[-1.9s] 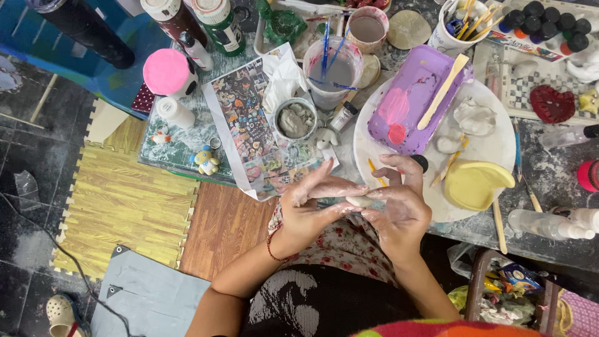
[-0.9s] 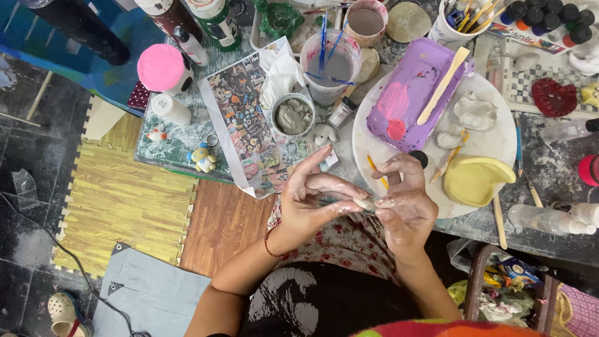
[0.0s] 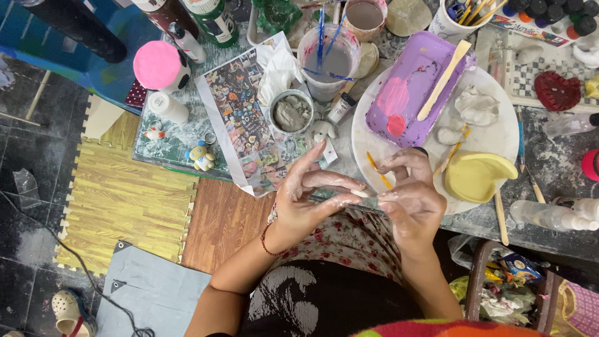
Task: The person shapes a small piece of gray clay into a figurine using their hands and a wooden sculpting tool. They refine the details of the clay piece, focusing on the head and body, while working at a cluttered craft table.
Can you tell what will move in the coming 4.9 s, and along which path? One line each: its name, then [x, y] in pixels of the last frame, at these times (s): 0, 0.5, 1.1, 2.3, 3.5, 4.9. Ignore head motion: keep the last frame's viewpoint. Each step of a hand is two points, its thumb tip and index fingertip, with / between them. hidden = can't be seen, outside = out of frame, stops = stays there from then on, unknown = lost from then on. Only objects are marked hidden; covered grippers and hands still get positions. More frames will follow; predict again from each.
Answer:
left hand: [351, 201]/[321, 137] [346, 207]/[302, 140] [352, 211]/[301, 163] [352, 211]/[354, 194] [352, 207]/[338, 172] [352, 200]/[347, 184]
right hand: [379, 206]/[384, 196] [367, 207]/[373, 192] [376, 215]/[379, 196] [361, 217]/[370, 201] [354, 212]/[364, 197] [379, 196]/[389, 176]

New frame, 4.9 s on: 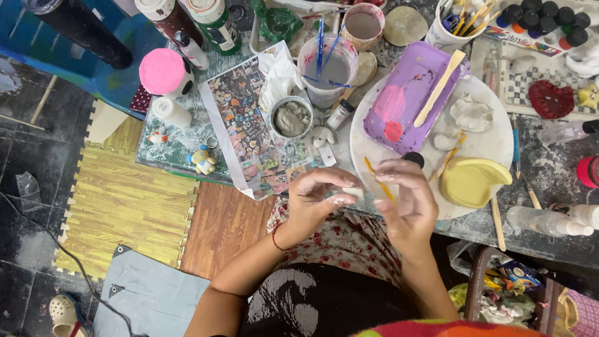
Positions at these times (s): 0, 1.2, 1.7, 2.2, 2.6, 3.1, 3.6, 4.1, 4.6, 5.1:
small gray clay piece: [353, 192] [356, 198] [336, 181] [324, 183] [328, 171] [358, 167] [372, 153] [368, 162] stops
left hand: [351, 202]/[346, 186] [355, 218]/[347, 194] [331, 211]/[319, 171] [324, 204]/[323, 173] [330, 185]/[325, 151] [358, 183]/[360, 150] [367, 165]/[373, 136] [362, 177]/[370, 144] stops
right hand: [377, 198]/[387, 178] [361, 204]/[366, 191] [343, 189]/[357, 172] [339, 188]/[354, 167] [371, 184]/[383, 169] [464, 178]/[464, 178] [428, 149]/[442, 132] [423, 144]/[433, 138] [431, 145]/[437, 143] [433, 139]/[443, 138]

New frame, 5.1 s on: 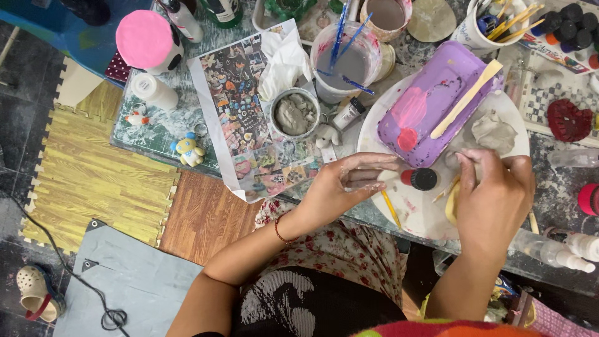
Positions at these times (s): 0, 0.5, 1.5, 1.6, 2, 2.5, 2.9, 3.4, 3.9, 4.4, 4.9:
tiny gray clay bit: [467, 157] [456, 177] [432, 221] [429, 222] [414, 217] hidden hidden hidden hidden hidden hidden
left hand: [380, 189]/[391, 160] [383, 183]/[396, 156] [404, 205]/[418, 194] [400, 201]/[415, 196] [405, 222]/[416, 205] [398, 230]/[407, 225] [391, 214]/[410, 226] [387, 229]/[393, 221] [389, 232]/[396, 220] [387, 229]/[395, 219] [388, 228]/[395, 226]
right hand: [459, 158]/[470, 159] [461, 188]/[484, 179] [417, 220]/[453, 228] [411, 223]/[447, 227] [403, 221]/[427, 221] [397, 227]/[422, 233] [399, 229]/[418, 227] [388, 221]/[400, 218] [392, 225]/[403, 218] [387, 230]/[402, 225] [389, 230]/[418, 235]

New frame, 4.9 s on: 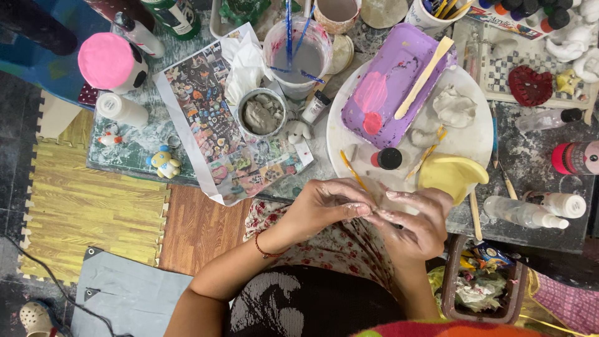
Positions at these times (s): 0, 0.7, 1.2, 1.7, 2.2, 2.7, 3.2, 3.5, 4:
left hand: [362, 212]/[369, 209] [362, 208]/[374, 203] [363, 209]/[372, 206] [359, 225]/[356, 215] [366, 220]/[369, 223] [363, 220]/[372, 215] [365, 219]/[379, 218] [368, 220]/[378, 223] [371, 222]/[380, 222]
right hand: [364, 213]/[389, 214] [361, 222]/[390, 209] [365, 230]/[400, 208] [368, 231]/[401, 209] [360, 227]/[379, 222] [361, 223]/[377, 226] [366, 221]/[381, 224] [367, 230]/[387, 223] [374, 239]/[392, 222]

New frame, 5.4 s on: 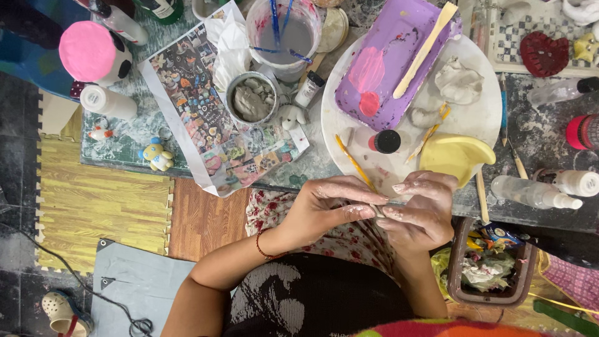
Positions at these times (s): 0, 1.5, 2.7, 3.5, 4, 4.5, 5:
small gray clay piece: [347, 137] [347, 137] [347, 137] [351, 140] [355, 159] [350, 174] [358, 185]
tiny gray clay bit: [378, 212] [375, 204] [378, 199] [390, 184] [396, 186] [386, 173] [402, 168]
left hand: [369, 216]/[381, 201] [365, 212]/[368, 199] [352, 173]/[353, 147] [352, 155]/[350, 126] [350, 174]/[333, 121] [348, 186]/[349, 140] [354, 197]/[359, 155]
right hand: [373, 222]/[387, 211] [367, 216]/[383, 207] [379, 194]/[391, 191] [387, 181]/[396, 178] [392, 185]/[406, 181] [383, 179]/[390, 165] [428, 166]/[436, 161]

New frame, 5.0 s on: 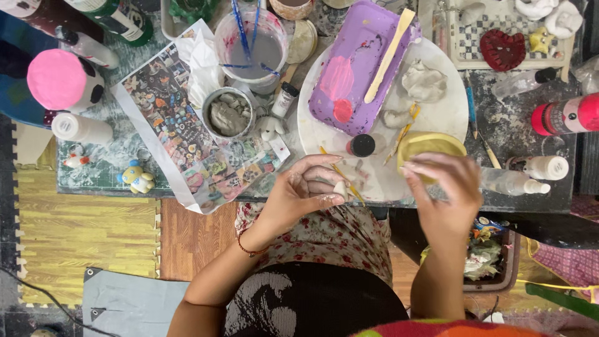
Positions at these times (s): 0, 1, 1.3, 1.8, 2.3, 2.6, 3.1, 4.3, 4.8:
small gray clay piece: [340, 189] [360, 193] [358, 191] [370, 196] [402, 216] [396, 211] [331, 192] [243, 173] [255, 183]
thin yellow wooden sculpting tool: [401, 137] [409, 130] [413, 122] [444, 154] [476, 188] [496, 209] [353, 179] hidden [306, 165]
left hand: [337, 201]/[339, 160] [356, 203]/[363, 185] [355, 201]/[361, 183] [366, 205]/[374, 187] [395, 224]/[407, 210] [390, 220]/[403, 206] [332, 201]/[336, 185] [248, 181]/[234, 164] [258, 192]/[250, 172]
right hand: [404, 166]/[410, 161] [409, 171]/[400, 159] [416, 171]/[398, 156] [448, 195]/[459, 182] [470, 210]/[479, 204] [476, 206]/[486, 199] [357, 179]/[366, 167] [276, 152]/[270, 151] [290, 174]/[285, 168]

